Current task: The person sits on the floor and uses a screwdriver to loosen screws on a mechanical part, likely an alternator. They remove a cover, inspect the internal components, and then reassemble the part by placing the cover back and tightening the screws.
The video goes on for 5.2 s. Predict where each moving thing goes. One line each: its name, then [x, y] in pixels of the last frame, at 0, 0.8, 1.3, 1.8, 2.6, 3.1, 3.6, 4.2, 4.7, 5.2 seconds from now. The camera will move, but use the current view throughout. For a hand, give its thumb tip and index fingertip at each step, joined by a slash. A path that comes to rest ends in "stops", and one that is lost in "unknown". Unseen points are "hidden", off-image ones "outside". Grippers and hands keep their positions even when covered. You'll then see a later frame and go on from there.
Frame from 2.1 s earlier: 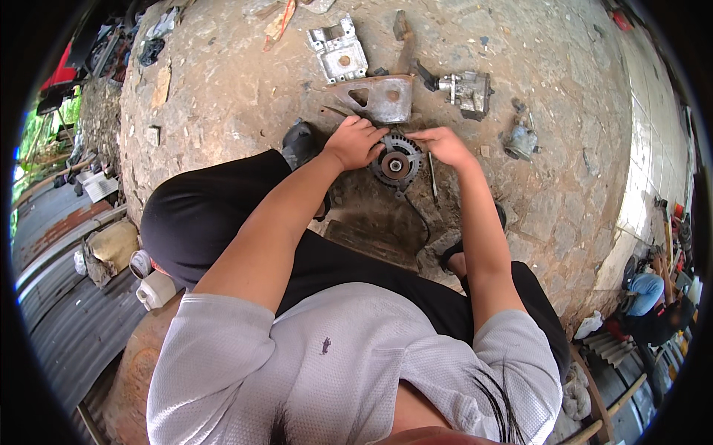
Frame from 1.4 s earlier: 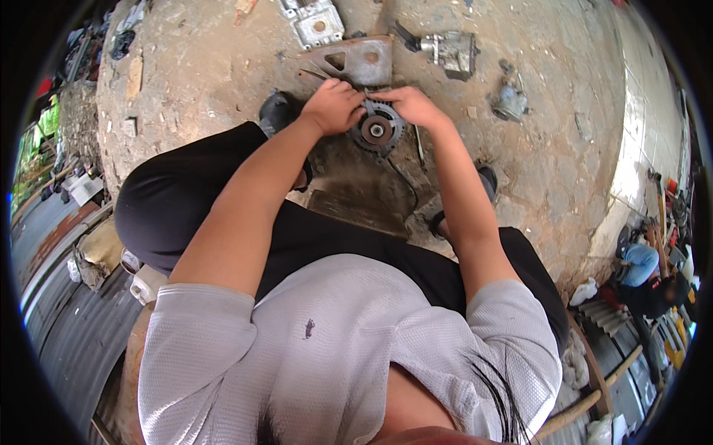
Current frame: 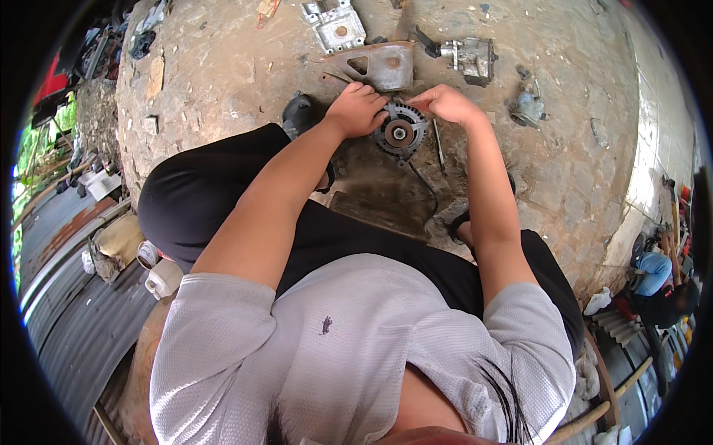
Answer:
alternator with rusty mounting bracket: [399, 131] [400, 131] [402, 129] [397, 130] [390, 127] [387, 124] [386, 127] [387, 130] [379, 138] [364, 155]
red sandpaper piece: [421, 108] [412, 99] [426, 93] [431, 86] [477, 103] [466, 107] stops
left hand: [384, 114]/[386, 100] [386, 114]/[383, 104] [386, 113]/[384, 103] [383, 114]/[383, 102] [375, 108]/[374, 97] [422, 8]/outside [368, 83]/[366, 65] [326, 102]/[328, 81] [324, 113]/[320, 94] [352, 81]/[352, 64]
right hand: [432, 109]/[406, 103] [421, 98]/[405, 99] [434, 94]/[415, 89] [441, 94]/[422, 83] [482, 84]/[488, 80] [419, 50]/[416, 43] [407, 94]/[412, 99] [382, 100]/[390, 105] [380, 116]/[388, 107] [331, 121]/[340, 110]

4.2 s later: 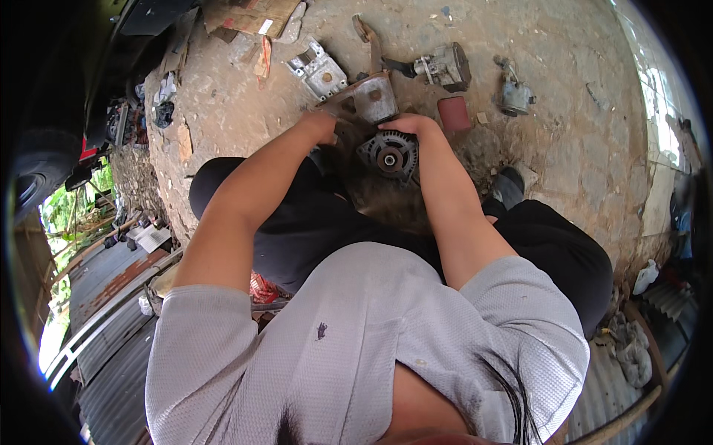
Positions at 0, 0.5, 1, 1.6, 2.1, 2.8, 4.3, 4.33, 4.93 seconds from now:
alternator with rusty mounting bracket: [389, 156] [384, 164] [375, 182] [376, 186] [401, 181] [399, 171] stops
thin metal screwdriver: [437, 154] [437, 154] [437, 154] [437, 154] [437, 154] [437, 154] [404, 92] [403, 91] [425, 81]
left hand: [332, 142]/[331, 123] [334, 152]/[329, 134] [346, 121]/[343, 105] [331, 122]/[322, 112] [340, 124]/[328, 114] [369, 133]/[360, 122] [356, 166]/[359, 149] [358, 165]/[361, 147] [363, 148]/[370, 123]
right hand: [380, 129]/[391, 130] [379, 145]/[390, 133] [339, 158]/[349, 145] [346, 153]/[348, 145] [399, 133]/[398, 131] [410, 95]/[408, 95] [405, 86]/[408, 85] [405, 83]/[409, 83] [413, 85]/[414, 84]

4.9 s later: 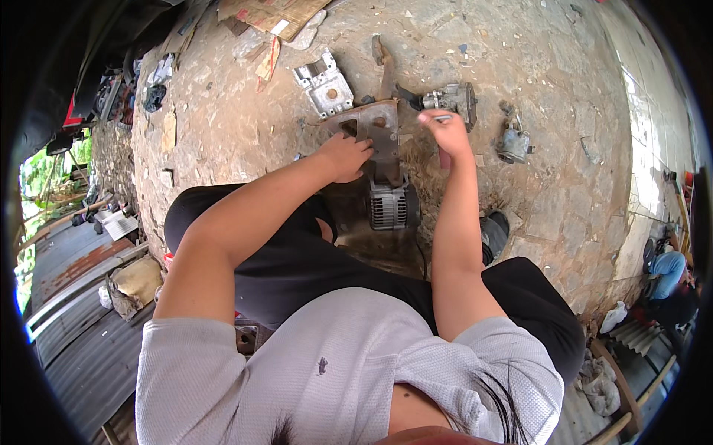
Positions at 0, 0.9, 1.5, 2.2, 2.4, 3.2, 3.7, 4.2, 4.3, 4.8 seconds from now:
thin metal screwdriver: [439, 119] [435, 125] [404, 139] [409, 135] [435, 127] [444, 128] [426, 132] [402, 147] [403, 150] [378, 143]
right hand: [420, 119]/[420, 118] [429, 120]/[427, 121] [396, 139]/[396, 139] [401, 132]/[404, 135] [415, 130]/[421, 135] [428, 125]/[430, 132] [413, 130]/[414, 133] [392, 153]/[398, 155] [393, 154]/[399, 156] [379, 157]/[385, 152]

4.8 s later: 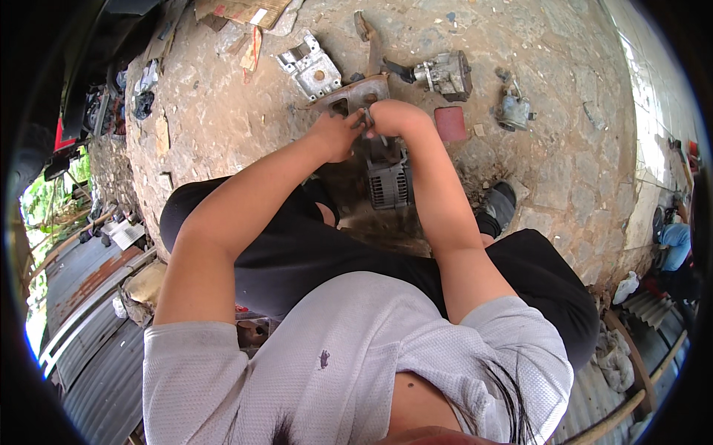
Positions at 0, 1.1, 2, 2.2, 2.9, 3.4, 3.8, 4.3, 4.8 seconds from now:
thin metal screwdriver: [370, 120] [385, 130] [385, 120] [385, 117] [425, 103] [414, 109] [413, 122] [419, 125] [421, 121]
right hand: [373, 135]/[379, 128] [385, 128]/[383, 130] [384, 129]/[385, 130] [384, 124]/[384, 125] [413, 102]/[419, 109] [404, 110]/[410, 114] [403, 120]/[408, 125] [412, 124]/[417, 130] [412, 120]/[418, 124]

